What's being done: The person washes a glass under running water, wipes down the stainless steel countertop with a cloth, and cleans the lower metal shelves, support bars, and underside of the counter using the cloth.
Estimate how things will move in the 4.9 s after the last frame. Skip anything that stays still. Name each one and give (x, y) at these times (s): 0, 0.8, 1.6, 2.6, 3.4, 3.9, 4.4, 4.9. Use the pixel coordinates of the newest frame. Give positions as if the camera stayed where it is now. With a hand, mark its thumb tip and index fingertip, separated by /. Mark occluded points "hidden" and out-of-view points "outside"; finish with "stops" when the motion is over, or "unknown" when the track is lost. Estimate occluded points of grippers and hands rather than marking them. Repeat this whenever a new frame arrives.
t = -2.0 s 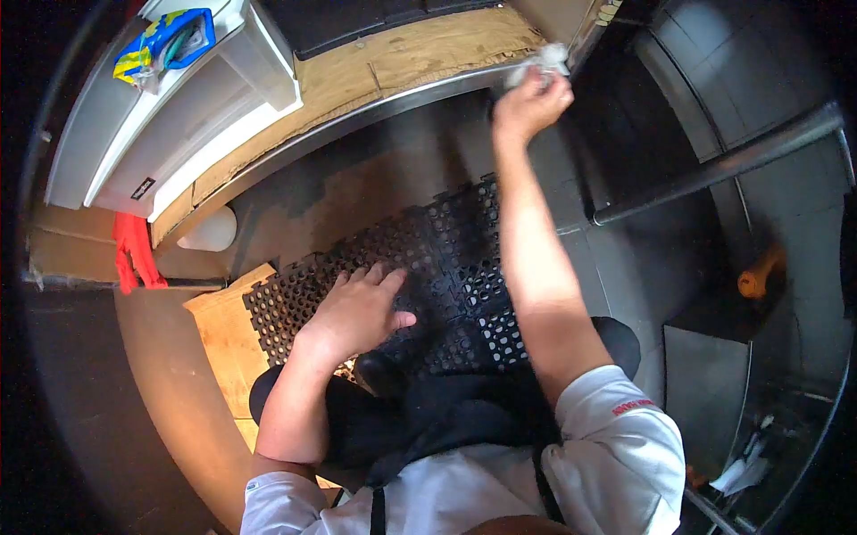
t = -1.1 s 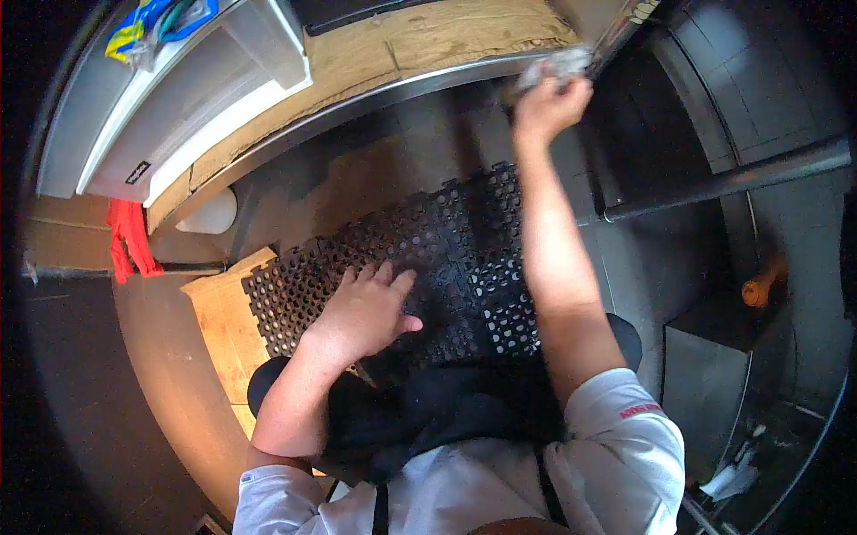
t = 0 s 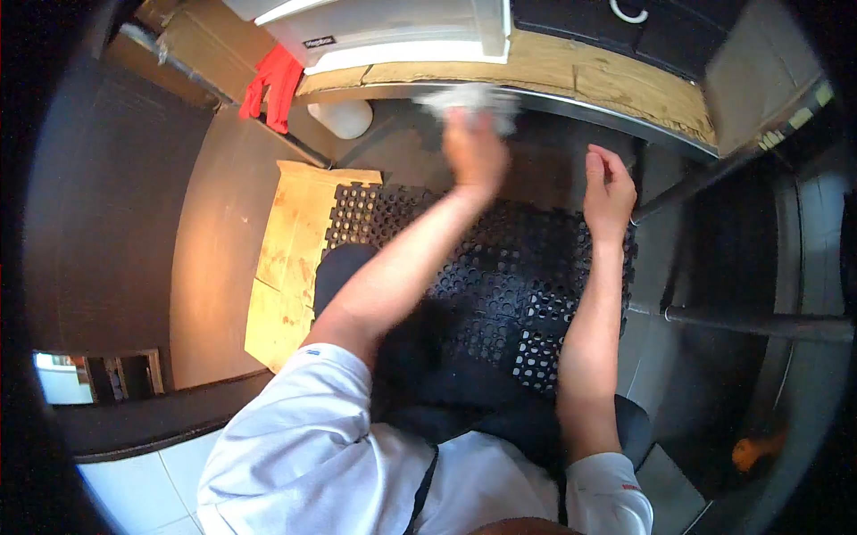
white cleaning cloth: (469, 103) (433, 97) (528, 110) (527, 103) (757, 147) (731, 151) (665, 206) (657, 213)
left hand: (473, 107)/(461, 100) (418, 88)/(420, 79) (537, 100)/(554, 96) (463, 85)/(461, 71) (461, 84)/(457, 72) (459, 84)/(450, 74) stops
right hand: (588, 156)/(592, 148) (602, 150)/(602, 151) (611, 166)/(613, 163) (534, 114)/(549, 101) (764, 144)/(776, 151) (737, 168)/(752, 167) (652, 192)/(674, 199) (637, 199)/(663, 212)

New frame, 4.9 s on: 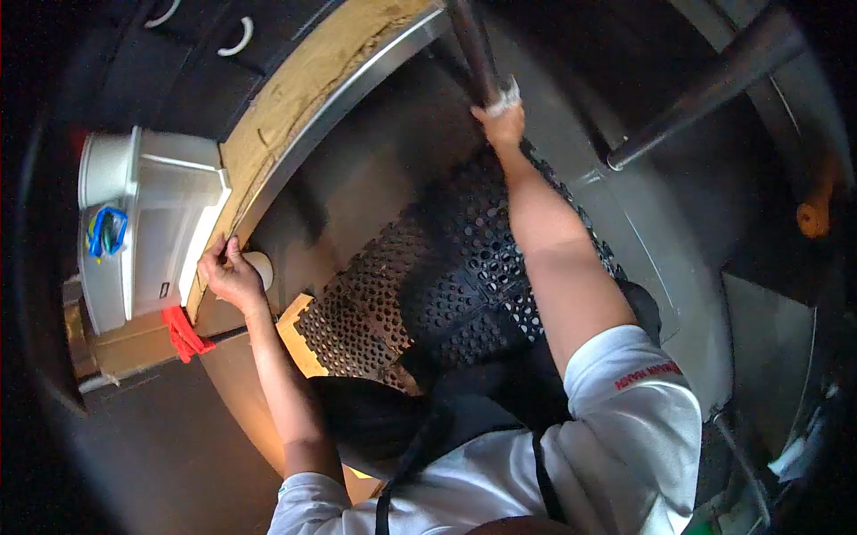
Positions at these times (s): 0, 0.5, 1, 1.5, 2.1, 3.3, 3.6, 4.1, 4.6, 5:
white cleaning cloth: (503, 99) (474, 28) (487, 58) hidden hidden hidden hidden hidden outside (245, 93)
left hand: (231, 238)/(221, 242) (231, 236)/(222, 242) (230, 241)/(221, 245) (232, 242)/(221, 246) (230, 273)/(205, 268) (306, 401)/(278, 365) (308, 407)/(278, 371) (309, 419)/(281, 386) (320, 413)/(291, 377) (308, 431)/(280, 402)
right hand: (473, 110)/(509, 90) (451, 54)/(485, 22) (482, 56)/(503, 42) unknown

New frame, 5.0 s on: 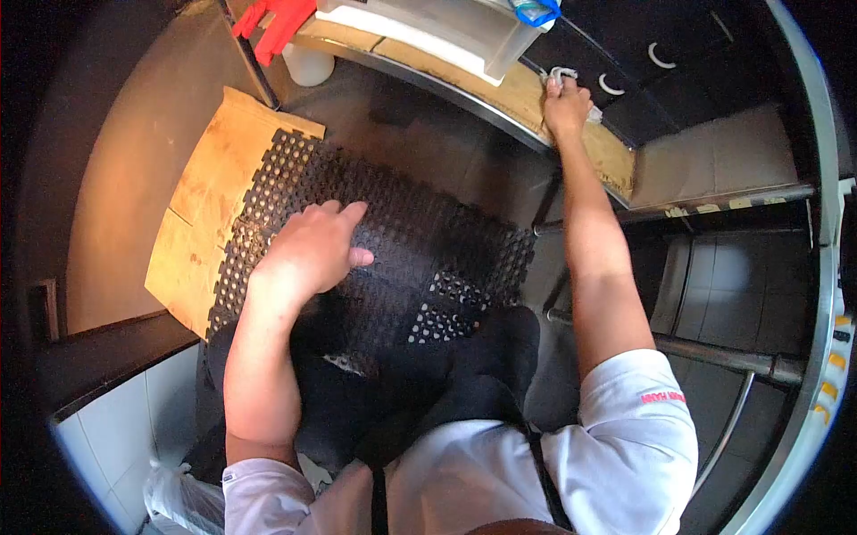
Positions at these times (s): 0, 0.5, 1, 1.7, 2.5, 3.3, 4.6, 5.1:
white cleaning cloth: (568, 88) (528, 80) (570, 109) (594, 195) (468, 198) (331, 85) hidden hidden
left hand: (367, 256)/(360, 208) (379, 251)/(374, 202) (384, 259)/(383, 208) (383, 270)/(380, 218) (379, 273)/(378, 223) (309, 80)/(317, 78) unknown
right hand: (548, 81)/(562, 80) (516, 83)/(523, 79) (562, 124)/(570, 117) (587, 182)/(592, 186) (477, 188)/(483, 188) (489, 224)/(491, 207) (448, 210)/(461, 222) unknown

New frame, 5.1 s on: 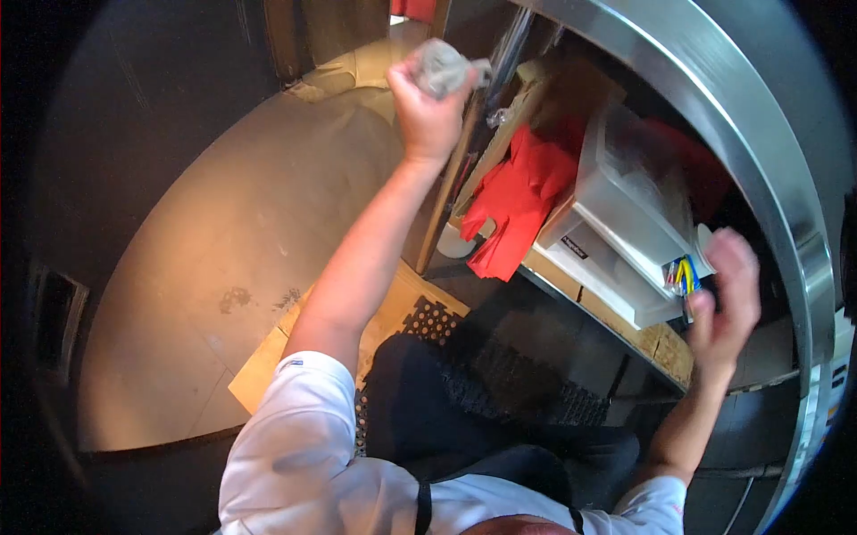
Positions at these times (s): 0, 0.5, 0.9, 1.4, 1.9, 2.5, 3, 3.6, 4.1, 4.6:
white cleaning cloth: (445, 70) (535, 28) (438, 32) (587, 41) (701, 134) (530, 30) (480, 72) (428, 183) (469, 91) (432, 231)
left hand: (477, 74)/(427, 55) (533, 37)/(518, 9) (475, 56)/(467, 27) (578, 41)/outside (682, 109)/(714, 83) (528, 35)/(525, 22) (508, 89)/(503, 76) (442, 176)/(443, 175) (466, 86)/(479, 72) (416, 223)/(424, 211)
right hand: (690, 295)/(709, 251) (761, 182)/(774, 178) (763, 195)/(780, 187) (776, 217)/(788, 206) (779, 224)/(789, 213) (779, 205)/(785, 206) (779, 210)/(784, 207) (778, 207)/(782, 204) (783, 207)/(788, 206) (787, 205)/(793, 208)

